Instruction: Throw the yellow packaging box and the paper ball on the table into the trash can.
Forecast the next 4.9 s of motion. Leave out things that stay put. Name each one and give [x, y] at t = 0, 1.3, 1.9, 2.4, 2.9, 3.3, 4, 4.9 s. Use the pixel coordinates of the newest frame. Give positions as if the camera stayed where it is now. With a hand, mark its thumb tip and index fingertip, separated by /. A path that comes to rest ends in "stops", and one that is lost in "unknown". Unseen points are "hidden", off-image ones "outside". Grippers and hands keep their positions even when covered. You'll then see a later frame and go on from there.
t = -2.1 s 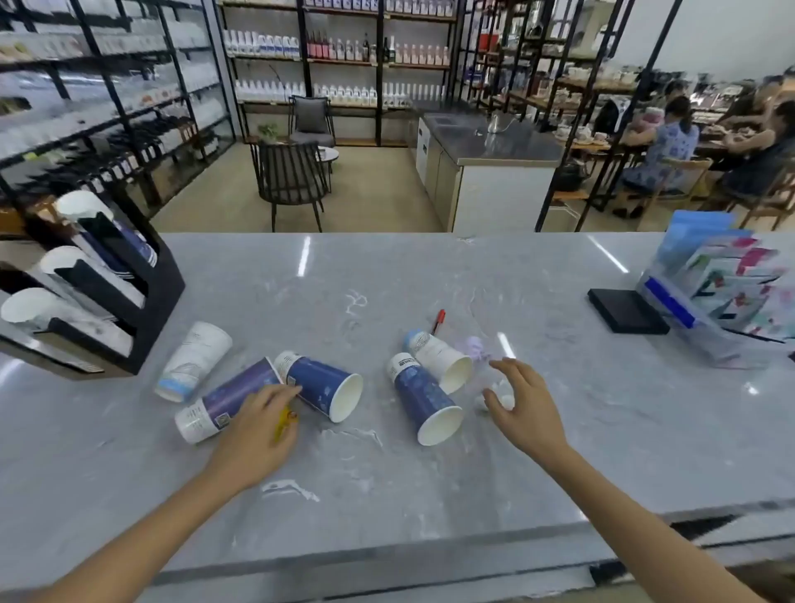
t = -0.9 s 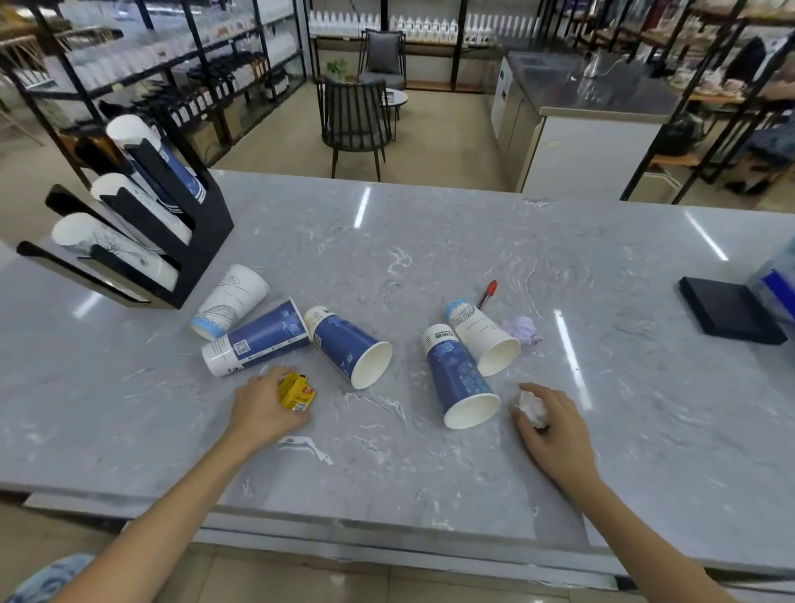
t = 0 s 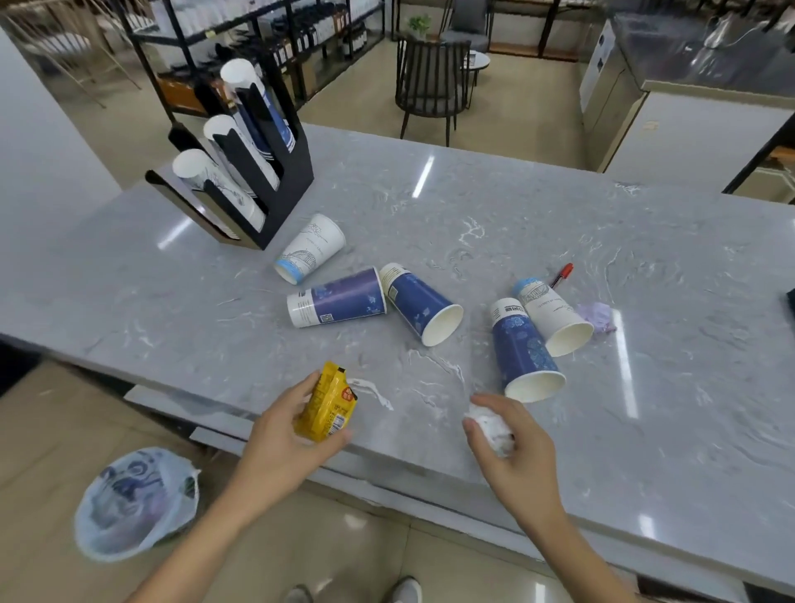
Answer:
yellow packaging box: [328, 403] outside outside outside [73, 522] [120, 514] [94, 509] hidden
white paper ball: [492, 429] [13, 549] outside [39, 469] [113, 489] [134, 497] [107, 495] hidden
left hand: [351, 436]/[324, 373] outside outside outside [76, 540]/[63, 522] [120, 527]/[108, 512] [90, 532]/[77, 504] outside
right hand: [468, 423]/[473, 407] outside outside [22, 480]/[23, 468] [105, 496]/[104, 487] [129, 502]/[129, 494] [115, 494]/[119, 481] [6, 491]/[27, 460]

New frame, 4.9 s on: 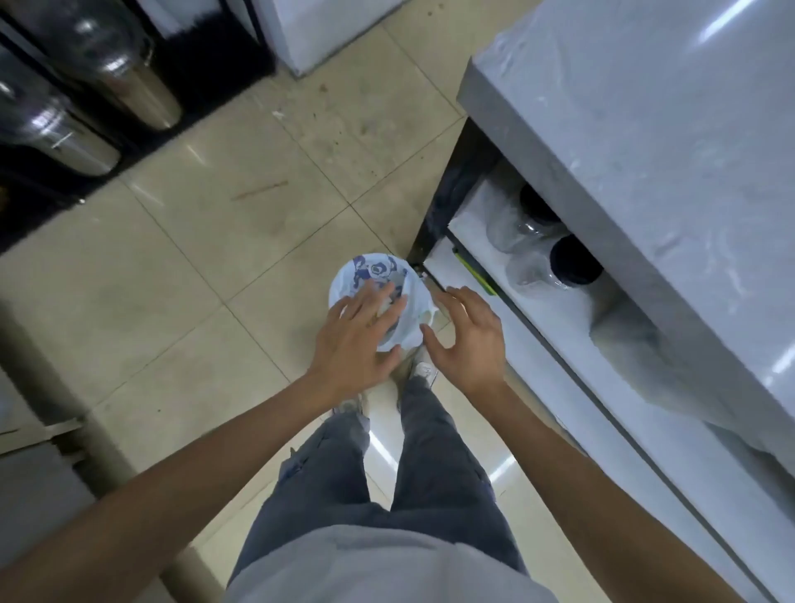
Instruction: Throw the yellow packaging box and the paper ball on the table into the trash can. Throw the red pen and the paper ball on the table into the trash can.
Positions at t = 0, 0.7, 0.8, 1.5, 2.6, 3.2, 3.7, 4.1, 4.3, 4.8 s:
left hand: [399, 345]/[399, 299] [580, 464]/[623, 404] [641, 495]/[687, 433] outside outside outside outside outside outside outside
right hand: [426, 328]/[439, 298] [643, 480]/[688, 463] [700, 512]/[752, 501] outside outside outside outside outside outside outside

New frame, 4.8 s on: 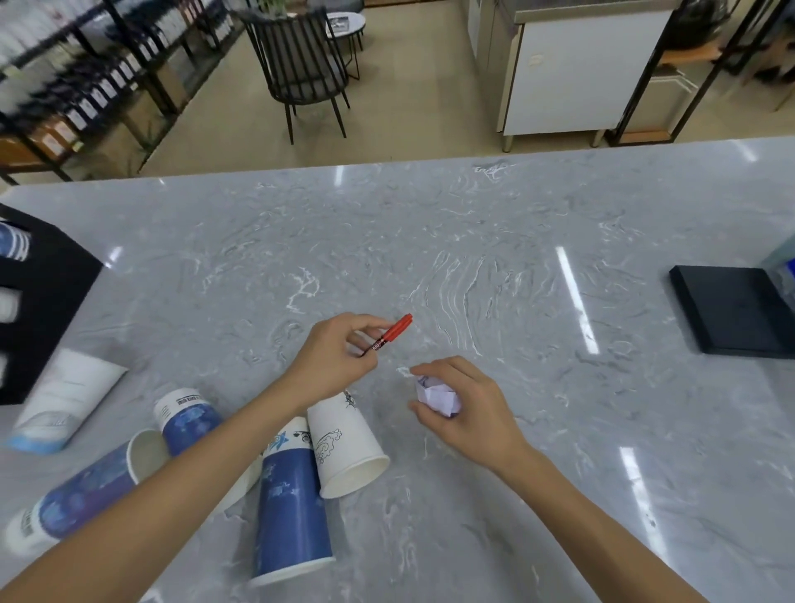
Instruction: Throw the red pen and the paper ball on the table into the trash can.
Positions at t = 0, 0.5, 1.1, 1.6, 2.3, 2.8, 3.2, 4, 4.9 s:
red pen: [388, 336] [275, 396] outside outside outside outside outside outside hidden
pale purple paper ball: [439, 397] [373, 445] outside outside outside outside outside outside outside
left hand: [370, 357]/[392, 323] [257, 420]/[283, 384] outside outside outside outside outside outside outside
right hand: [412, 405]/[413, 373] [331, 473]/[327, 441] outside outside outside outside outside outside outside

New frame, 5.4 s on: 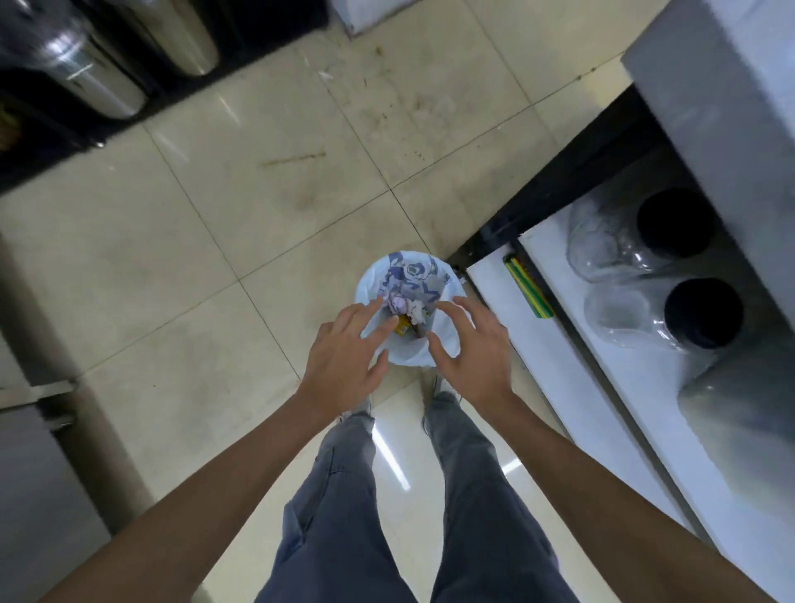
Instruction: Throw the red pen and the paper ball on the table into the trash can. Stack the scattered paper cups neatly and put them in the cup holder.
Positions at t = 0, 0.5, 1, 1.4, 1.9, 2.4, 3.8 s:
left hand: [382, 353]/[390, 323] [411, 413]/[425, 368] [582, 520]/[620, 462] outside outside outside outside
right hand: [431, 334]/[441, 307] [475, 409]/[501, 373] [673, 566]/[735, 531] outside outside unknown

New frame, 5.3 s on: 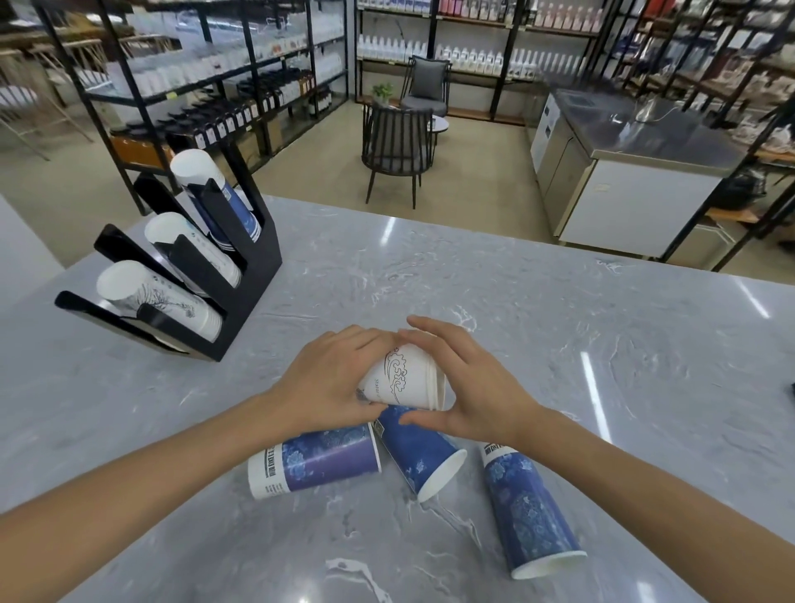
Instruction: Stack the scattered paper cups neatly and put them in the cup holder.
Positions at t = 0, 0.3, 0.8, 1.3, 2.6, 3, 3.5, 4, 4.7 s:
white paper cup with light blue base: [395, 377] [362, 371] [246, 382] [115, 424] [76, 439] stops
white paper cup with light blue base: [432, 379] [396, 368] [264, 362] [97, 400] [48, 424] stops
blue-purple paper cup: [317, 459] [317, 459] [317, 459] [317, 459] [317, 459] [317, 459] [317, 459] [328, 449] [334, 424]
blue paper cup: [420, 453] [420, 453] [420, 453] [420, 453] [420, 453] [420, 453] [420, 453] [406, 434] [414, 444]
left hand: [388, 405]/[400, 346] [365, 404]/[370, 330] [246, 424]/[241, 341] [119, 461]/[105, 391] outside/[4, 368] [79, 415]/[96, 329] [281, 441]/[301, 380] [315, 488]/[340, 416] [318, 451]/[350, 385]
right hand: [401, 417]/[401, 329] [382, 410]/[374, 339] [258, 398]/[226, 356] [85, 438]/[40, 419] [30, 435]/outside [161, 386]/[143, 343] [355, 404]/[363, 355] [400, 483]/[436, 414] [430, 491]/[423, 415]

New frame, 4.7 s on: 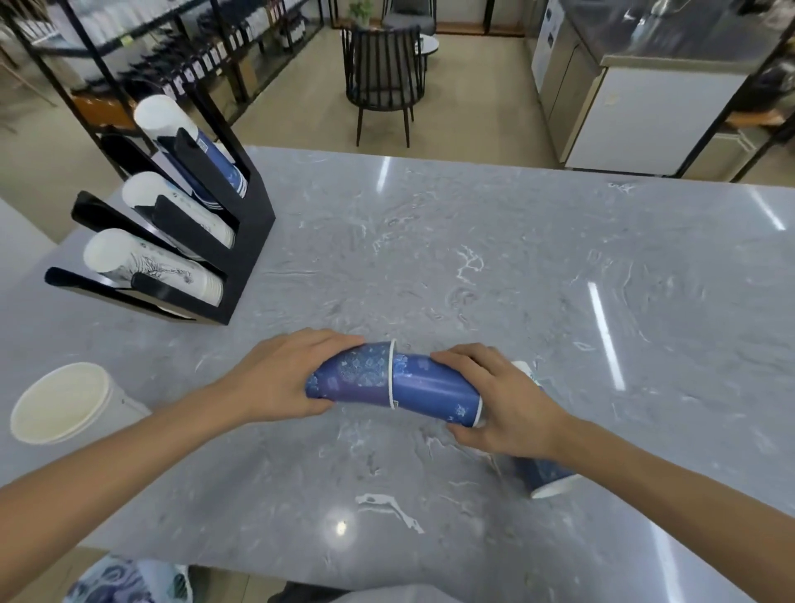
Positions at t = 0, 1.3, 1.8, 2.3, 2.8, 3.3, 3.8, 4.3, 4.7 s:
blue-purple paper cup: [348, 374] [419, 374] [411, 369] [413, 387] [385, 417] [247, 419] [202, 429] [182, 439] [168, 450]
blue paper cup: [429, 387] [466, 380] [456, 377] [466, 396] [437, 418] [291, 398] [203, 404] [181, 414] [168, 429]
blue paper cup: [543, 466] [548, 429] [544, 424] [507, 422] [449, 428] [304, 390] [194, 385] [171, 394] [165, 405]
left hand: [335, 401]/[359, 336] [406, 399]/[437, 341] [397, 394]/[426, 336] [401, 405]/[433, 350] [375, 437]/[397, 369] [280, 442]/[261, 366] [246, 444]/[211, 389] [231, 458]/[197, 399] [171, 486]/[147, 402]
right hand: [447, 429]/[435, 358] [522, 472]/[565, 392] [547, 486]/[556, 401] [508, 462]/[498, 377] [416, 472]/[416, 365] [291, 436]/[262, 360] [202, 424]/[160, 403] [171, 435]/[127, 410] [154, 457]/[122, 402]

